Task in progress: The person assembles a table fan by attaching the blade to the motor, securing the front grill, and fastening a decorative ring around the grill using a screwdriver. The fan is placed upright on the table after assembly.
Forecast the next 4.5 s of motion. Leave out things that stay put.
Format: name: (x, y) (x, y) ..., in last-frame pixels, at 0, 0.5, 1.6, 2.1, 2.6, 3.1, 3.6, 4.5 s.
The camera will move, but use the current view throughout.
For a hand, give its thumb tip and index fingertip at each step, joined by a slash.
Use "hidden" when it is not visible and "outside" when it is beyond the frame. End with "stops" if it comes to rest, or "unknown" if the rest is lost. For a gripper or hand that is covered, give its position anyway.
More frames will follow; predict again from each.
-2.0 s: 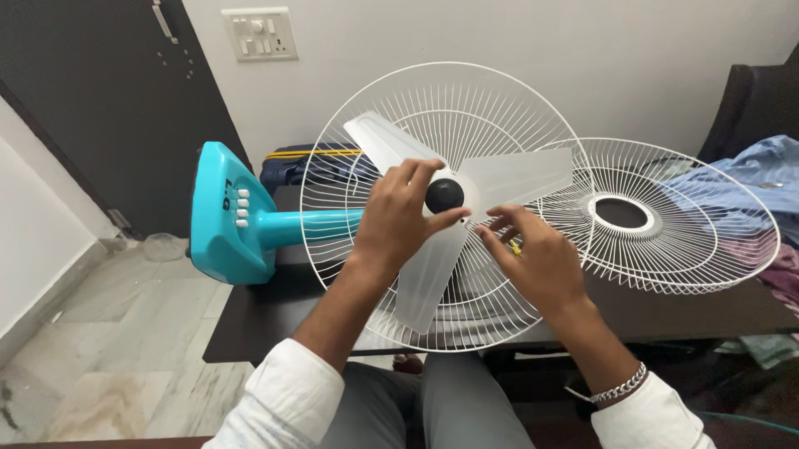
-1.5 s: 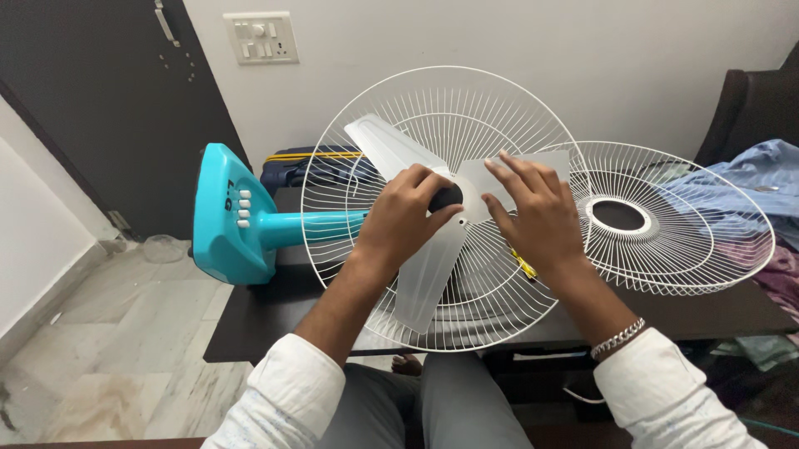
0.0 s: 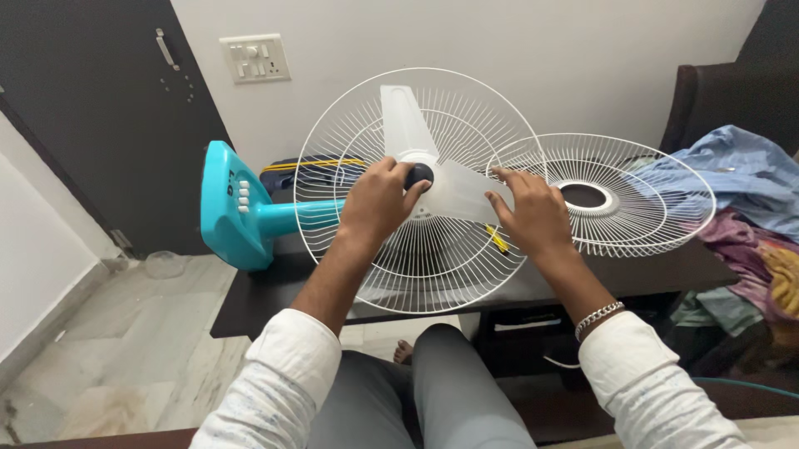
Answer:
left hand: (426, 186)/(411, 167) (418, 187)/(419, 159) (428, 184)/(428, 167) (424, 185)/(433, 170) (419, 191)/(434, 174) (419, 189)/(396, 187) (419, 188)/(400, 184) (417, 185)/(435, 164)
right hand: (488, 195)/(496, 170) (501, 194)/(499, 175) (504, 198)/(504, 185) (504, 199)/(503, 186) (504, 196)/(504, 183) (506, 197)/(506, 184) (507, 197)/(507, 184) (496, 197)/(497, 178)

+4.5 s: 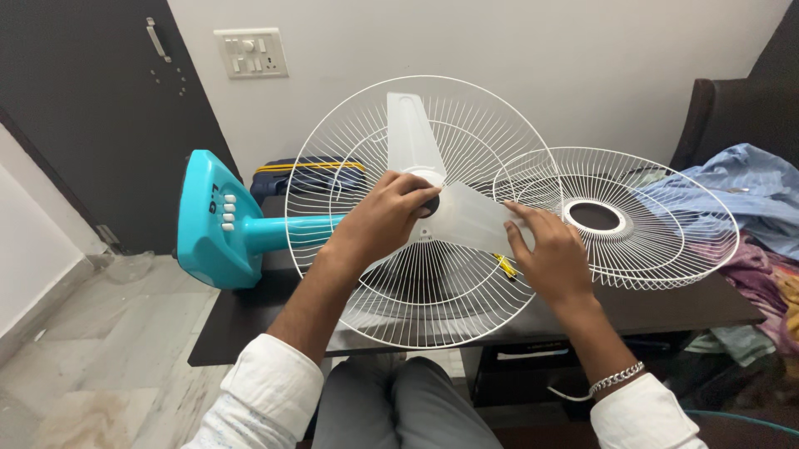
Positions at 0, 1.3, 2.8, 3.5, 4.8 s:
turquoise table fan with white rear grill: (325, 229) (325, 229) (335, 222) (331, 220) (258, 190)
translucent white three-wing fan blade: (427, 205) (421, 200) (415, 197) (415, 194) (286, 92)
black blade cap nut: (424, 201) (420, 197) (418, 194) (418, 191) (290, 90)
left hand: (420, 211)/(440, 190) (426, 205)/(417, 192) (273, 209)/(264, 183) (223, 195)/(210, 175) (233, 295)/(150, 317)
right hand: (506, 225)/(508, 204) (406, 303)/(420, 284) (514, 264)/(555, 244) (512, 273)/(529, 245) (438, 9)/(428, 3)

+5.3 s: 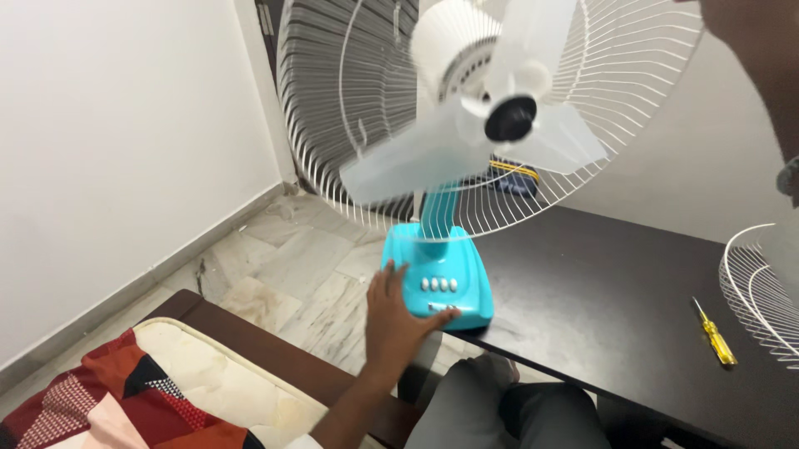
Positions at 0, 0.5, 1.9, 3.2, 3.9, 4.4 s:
translucent white three-wing fan blade: (506, 117) (500, 143) (516, 154) (516, 156) (511, 149) (499, 143)
black blade cap nut: (511, 120) (511, 148) (527, 151) (525, 168) (518, 159) (508, 155)
left hand: (458, 311)/(403, 265) (473, 328)/(438, 278) (477, 339)/(428, 273) (397, 262)/(397, 257) (409, 236)/(407, 227) (423, 203)/(420, 192)

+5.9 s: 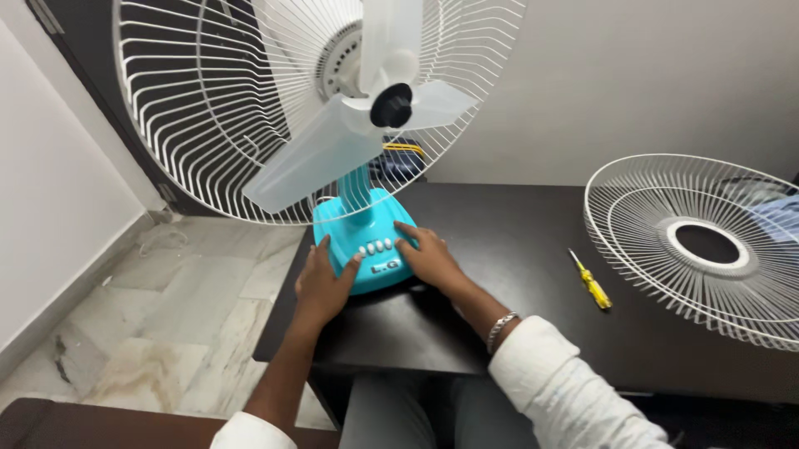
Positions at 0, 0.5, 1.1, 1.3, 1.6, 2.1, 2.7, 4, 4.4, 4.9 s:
turquoise table fan with white rear grill: (352, 156) (344, 172) (345, 175) (376, 182) stops
translucent white three-wing fan blade: (385, 105) (325, 128) (286, 134) (366, 134) stops
black blade cap nut: (392, 106) (320, 127) (276, 135) (314, 139) stops
yellow screwdriver: (591, 282) (591, 282) (591, 282) (591, 282) (588, 272) (661, 335) (608, 292) (585, 271) stops
left hand: (358, 258)/(322, 235) (315, 262)/(305, 236) (321, 269)/(316, 240) (400, 285)/(396, 244) (542, 281)/(558, 240) (647, 332)/(688, 321) (627, 333)/(621, 317) (605, 328)/(623, 285) (600, 322)/(611, 296) (601, 317)/(607, 301)
right hand: (396, 242)/(396, 223) (366, 284)/(379, 252) (390, 338)/(389, 304) (475, 312)/(477, 292) (582, 303)/(586, 283) (682, 373)/(675, 354) (706, 379)/(703, 367) (746, 333)/(736, 313) (740, 252)/(726, 241) (706, 251)/(690, 242)

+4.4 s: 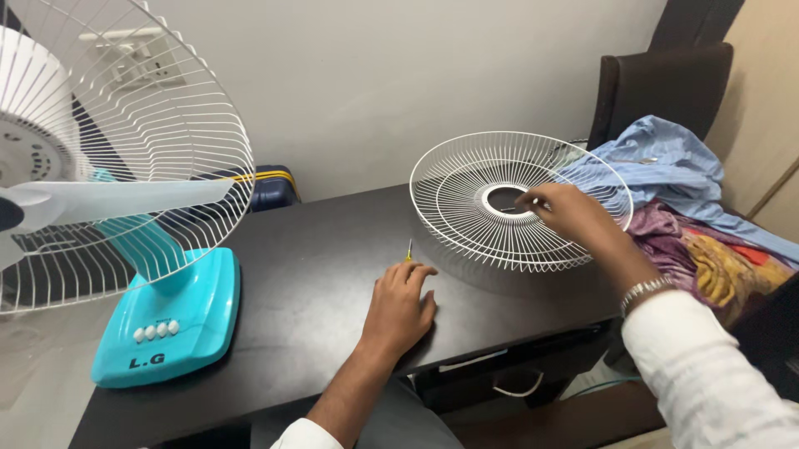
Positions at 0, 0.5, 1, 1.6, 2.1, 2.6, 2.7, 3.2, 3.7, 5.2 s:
yellow screwdriver: (408, 261) (409, 257) (385, 258) (326, 265) (269, 272) stops
small metal screw: (508, 208) hidden hidden (348, 227) (353, 232) (355, 237) (356, 235) (355, 239) (349, 241) (348, 241)
left hand: (431, 298)/(433, 272) (430, 293)/(432, 278) (381, 287)/(387, 276) (301, 249)/(297, 231) (352, 236)/(353, 226) (350, 239)/(349, 236) (349, 241)/(349, 238) (350, 245)/(347, 241) stops
right hand: (529, 207)/(521, 200) (525, 210)/(514, 205) (524, 207)/(522, 197) (359, 230)/(361, 224) (360, 233)/(359, 231) (366, 238)/(364, 235) (367, 238)/(365, 235) (363, 239)/(362, 237) (357, 242)/(355, 238) (357, 244)/(355, 242)

